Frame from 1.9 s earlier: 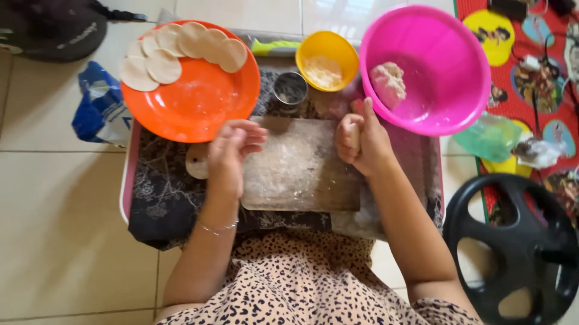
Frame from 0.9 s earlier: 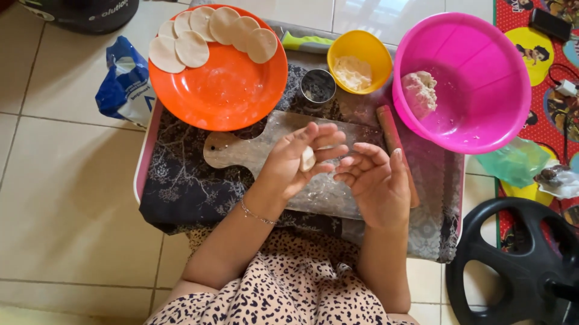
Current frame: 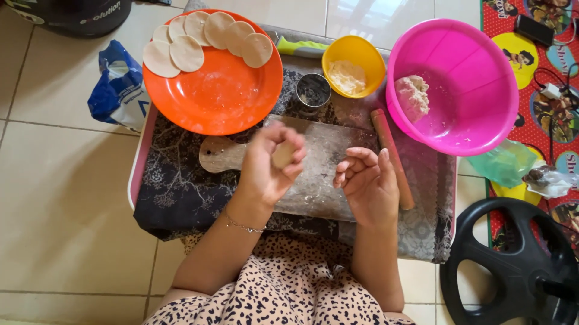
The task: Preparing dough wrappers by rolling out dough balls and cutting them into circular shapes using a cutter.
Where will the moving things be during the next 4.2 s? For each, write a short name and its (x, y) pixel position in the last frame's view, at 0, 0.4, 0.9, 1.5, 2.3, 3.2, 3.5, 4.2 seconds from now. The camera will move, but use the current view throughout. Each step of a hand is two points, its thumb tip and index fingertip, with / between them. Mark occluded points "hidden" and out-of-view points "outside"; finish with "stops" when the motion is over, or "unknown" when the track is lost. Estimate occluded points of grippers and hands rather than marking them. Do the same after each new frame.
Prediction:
small piece of dough: (283, 154) (280, 161) (268, 163) (305, 176) (321, 177) (317, 173) (318, 178) (341, 174)
left hand: (276, 121)/(290, 135) (269, 125)/(276, 151) (251, 117)/(268, 149) (309, 160)/(318, 138) (285, 126)/(354, 123) (330, 173)/(336, 117) (329, 166)/(337, 124) (335, 172)/(326, 184)
right hand: (389, 153)/(352, 151) (386, 154)/(350, 154) (385, 154)/(350, 153) (323, 178)/(318, 162) (321, 173)/(329, 153) (343, 162)/(311, 164) (331, 170)/(318, 175) (344, 167)/(328, 186)

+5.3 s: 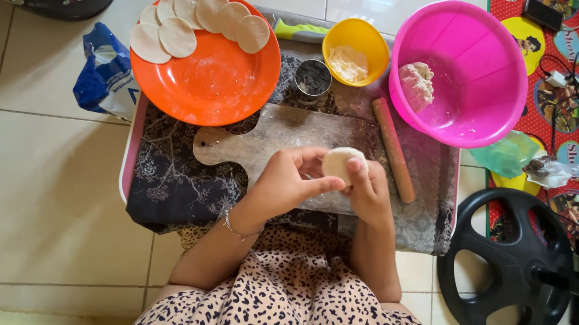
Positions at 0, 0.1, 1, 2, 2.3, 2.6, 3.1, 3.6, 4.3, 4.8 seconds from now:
small piece of dough: (343, 166) (342, 161) (336, 179) (329, 171) (336, 176) (339, 177) (334, 166) (329, 169) (327, 172) (330, 167)
left hand: (343, 187)/(340, 161) (339, 179)/(335, 163) (334, 180)/(336, 161) (332, 177)/(327, 151) (337, 179)/(342, 165) (340, 175)/(348, 160) (333, 167)/(329, 142) (332, 156)/(332, 156) (332, 162)/(332, 152) (333, 170)/(326, 135)
right hand: (355, 157)/(345, 192) (362, 157)/(348, 189) (338, 175)/(346, 204) (333, 172)/(339, 175) (340, 165)/(326, 159) (340, 164)/(330, 170) (339, 159)/(339, 165) (335, 161)/(338, 169) (336, 161)/(341, 171) (330, 166)/(339, 177)

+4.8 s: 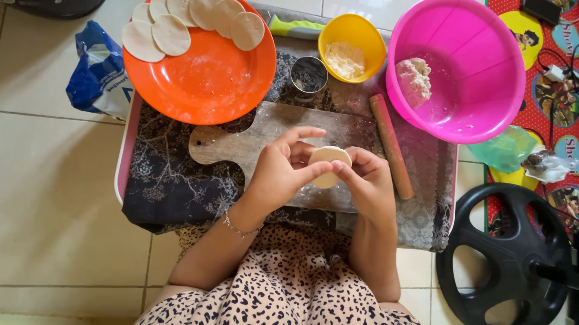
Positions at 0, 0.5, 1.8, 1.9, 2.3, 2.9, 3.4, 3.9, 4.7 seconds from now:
small piece of dough: (328, 165) (327, 163) (329, 156) (330, 155) (331, 140) (325, 139) (327, 143) (323, 148) (333, 152)
left hand: (331, 169)/(323, 133) (330, 168)/(323, 135) (333, 172)/(327, 154) (337, 173)/(335, 165) (338, 160)/(332, 155) (332, 143)/(327, 137) (327, 139)/(327, 132) (323, 133)/(326, 131) (328, 136)/(331, 130)
right hand: (328, 164)/(337, 175) (326, 171)/(334, 178) (335, 166)/(334, 197) (337, 167)/(337, 197) (339, 144)/(344, 178) (337, 133)/(342, 163) (335, 139)/(342, 163) (331, 140)/(336, 157) (334, 137)/(347, 159)

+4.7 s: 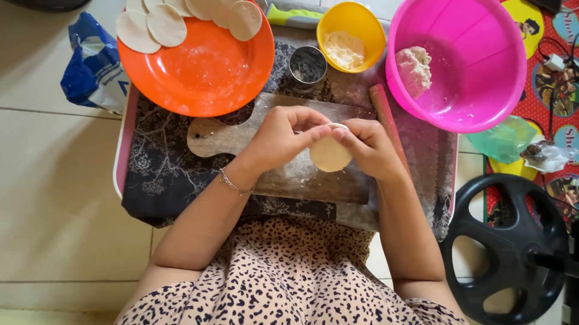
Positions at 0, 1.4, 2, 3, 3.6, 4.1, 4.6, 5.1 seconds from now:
small piece of dough: (331, 148) (332, 137) (338, 132) (338, 128) (331, 133) (328, 132) (329, 130) (326, 138)
left hand: (326, 132)/(329, 125) (322, 132)/(322, 120) (328, 129)/(326, 118) (325, 132)/(324, 129) (324, 129)/(321, 116) (324, 134)/(323, 118) (322, 125)/(324, 116) (328, 134)/(328, 121)
right hand: (332, 133)/(345, 155) (327, 145)/(332, 154) (330, 136)/(331, 141) (326, 133)/(334, 135) (329, 132)/(334, 126) (333, 127)/(337, 134) (337, 124)/(340, 133) (330, 128)/(335, 126)

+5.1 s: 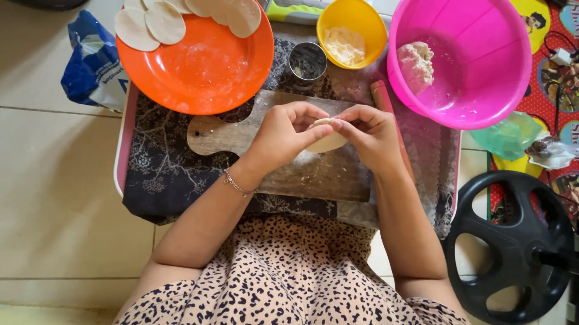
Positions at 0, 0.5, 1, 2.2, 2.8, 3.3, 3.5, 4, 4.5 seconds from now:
small piece of dough: (326, 135) (329, 130) (331, 131) (334, 125) (330, 123) (329, 121) (334, 123) (341, 111) (312, 116)
left hand: (327, 131)/(327, 118) (326, 127)/(326, 117) (322, 123)/(322, 111) (325, 119)/(323, 97) (322, 123)/(317, 101) (320, 117)/(319, 120) (320, 118)/(322, 123) (323, 114)/(319, 107) (303, 99)/(313, 102)
right hand: (330, 125)/(335, 123) (332, 120)/(337, 111) (345, 109)/(340, 122) (324, 131)/(332, 133) (324, 138)/(328, 139) (338, 123)/(337, 138) (345, 119)/(350, 142) (357, 112)/(359, 113) (341, 118)/(348, 106)

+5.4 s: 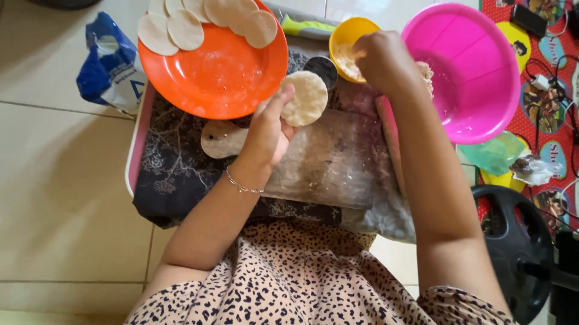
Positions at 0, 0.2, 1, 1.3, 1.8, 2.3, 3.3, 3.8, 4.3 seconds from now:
small piece of dough: (302, 98) (295, 95) (218, 67) (200, 69) (209, 70) (217, 72) (212, 86) (218, 94) (270, 114)
left hand: (286, 90)/(300, 85) (277, 88)/(291, 81) (188, 72)/(206, 56) (172, 78)/(190, 57) (179, 77)/(199, 56) (185, 78)/(206, 59) (194, 91)/(205, 76) (198, 91)/(202, 79) (262, 114)/(248, 101)
right hand: (365, 62)/(355, 52) (357, 69)/(357, 57) (317, 147)/(305, 142) (297, 121)/(289, 118) (351, 150)/(343, 146) (356, 134)/(351, 124) (338, 181)/(327, 183) (316, 166)/(325, 130) (331, 128)/(319, 115)

